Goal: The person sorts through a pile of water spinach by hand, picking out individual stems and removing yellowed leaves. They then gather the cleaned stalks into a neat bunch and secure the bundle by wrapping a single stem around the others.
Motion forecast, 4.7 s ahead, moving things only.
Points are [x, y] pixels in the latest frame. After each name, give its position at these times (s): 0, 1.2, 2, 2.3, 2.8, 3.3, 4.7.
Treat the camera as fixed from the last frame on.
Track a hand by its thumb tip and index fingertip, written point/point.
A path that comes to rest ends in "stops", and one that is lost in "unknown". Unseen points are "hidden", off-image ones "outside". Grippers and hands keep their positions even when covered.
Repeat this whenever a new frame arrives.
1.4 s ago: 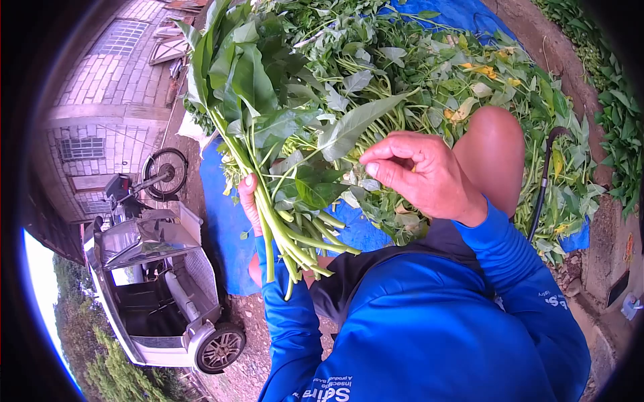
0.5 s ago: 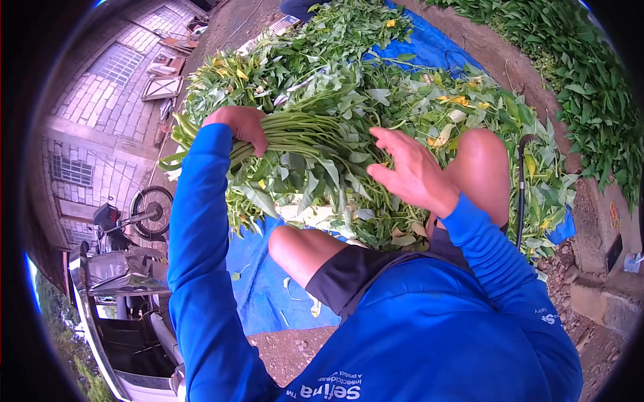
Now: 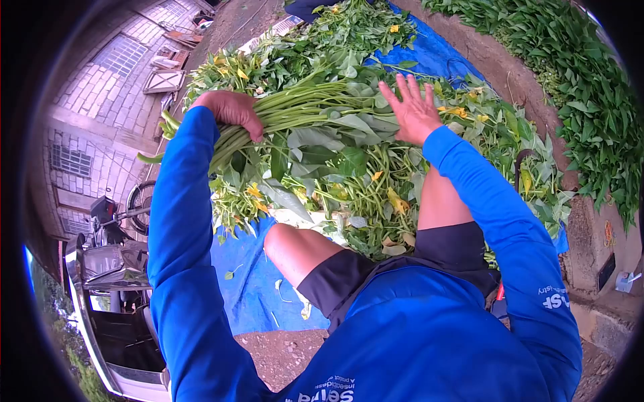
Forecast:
bunch of water spinach: [297, 113] [381, 224] [364, 243] [369, 242] [366, 243] [363, 243] [369, 240]
single green spinach leaf: hidden hidden hidden hidden [280, 252] [233, 287] hidden
left hand: [254, 142]/[264, 131] [358, 241]/[361, 220] [318, 259]/[315, 253] [308, 253]/[309, 252] [278, 261]/[283, 263] [229, 295]/[220, 297] [336, 250]/[326, 248]
right hand: [397, 131]/[388, 83] [361, 224]/[363, 214] [367, 262]/[357, 241] [368, 263]/[358, 241] [369, 265]/[358, 242] [370, 264]/[359, 244] [373, 268]/[362, 252]

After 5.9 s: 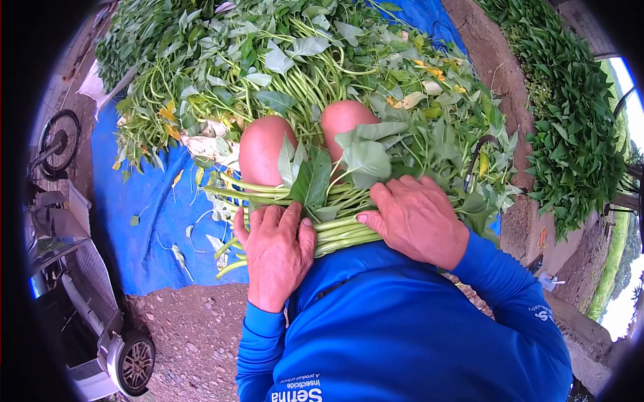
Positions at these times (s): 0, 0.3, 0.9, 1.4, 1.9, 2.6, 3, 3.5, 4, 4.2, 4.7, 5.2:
bunch of water spinach: [362, 211] [361, 211] [350, 212] [358, 210] [377, 208] [380, 209] [381, 214] [397, 210] [393, 216] [382, 216] [370, 219] [342, 176]
left hand: [305, 223]/[296, 206] [315, 217]/[308, 196] [303, 214]/[300, 198] [324, 202]/[330, 181] [375, 180]/[349, 173] [370, 174]/[360, 173] [374, 173]/[366, 166] [389, 193]/[374, 182] [387, 195]/[384, 182] [384, 194]/[381, 188] [391, 195]/[384, 198] [341, 165]/[338, 133]
right hand: [367, 218]/[386, 203] [396, 202]/[398, 180] [353, 215]/[352, 202] [367, 217]/[367, 197] [367, 215]/[375, 205] [385, 242]/[390, 200] [381, 243]/[411, 209] [414, 232]/[438, 198] [515, 170]/[515, 145] [396, 246]/[387, 220] [388, 244]/[378, 220] [358, 199]/[345, 173]

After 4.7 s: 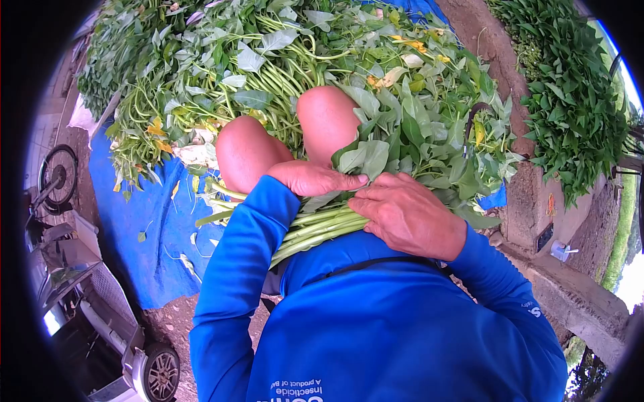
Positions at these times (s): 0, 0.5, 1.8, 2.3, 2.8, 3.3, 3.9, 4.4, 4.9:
bunch of water spinach: [352, 204] [313, 164] [320, 169] [318, 183] [339, 219] [335, 195] [347, 197] [360, 188] [345, 201]
left hand: [370, 176]/[369, 180] [310, 153]/[305, 121] [297, 160]/[306, 144] [304, 171]/[307, 143] [307, 192]/[339, 158] [325, 245]/[306, 222] [317, 207]/[294, 139] [310, 199]/[310, 175] [322, 234]/[287, 180]
right hand: [373, 229]/[359, 204] [332, 186]/[314, 161] [331, 204]/[301, 179] [330, 211]/[316, 203] [320, 291]/[267, 253] [336, 194]/[299, 144] [362, 188]/[332, 146] [372, 166]/[345, 81] [331, 191]/[309, 175]

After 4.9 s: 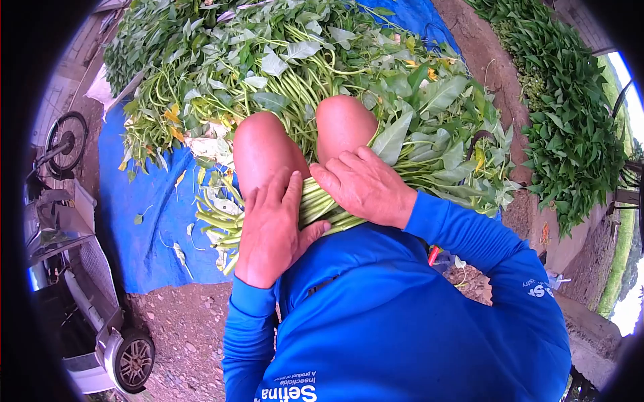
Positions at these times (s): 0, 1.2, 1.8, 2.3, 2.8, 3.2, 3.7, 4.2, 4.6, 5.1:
bunch of water spinach: [347, 196] [367, 188] [383, 174] [382, 183] [338, 208] [326, 198] [324, 173] [151, 76] [198, 212] [298, 189]
left hand: [322, 226]/[297, 168] [355, 188]/[338, 159] [358, 192]/[345, 155] [358, 222]/[356, 184] [273, 263]/[262, 219] [251, 230]/[259, 189] [248, 188]/[261, 143] [131, 60]/[145, 29] [228, 191]/[238, 134] [323, 164]/[322, 134]
right hand: [336, 186]/[318, 168] [371, 181]/[343, 131] [424, 155]/[407, 119] [460, 135]/[470, 95] [300, 249]/[296, 206] [300, 231]/[285, 180] [306, 190]/[288, 149] [164, 117]/[146, 8] [249, 258]/[235, 186] [330, 130]/[323, 130]

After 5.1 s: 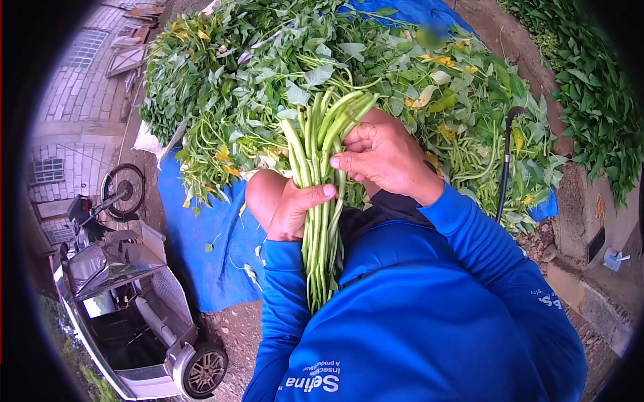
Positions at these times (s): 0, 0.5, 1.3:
bunch of water spinach: [320, 211] [313, 204] [315, 194]
left hand: [335, 188]/[336, 159] [315, 178]/[326, 160] [323, 188]/[338, 166]
right hand: [333, 158]/[332, 157] [327, 145]/[323, 133] [286, 138]/[293, 97]

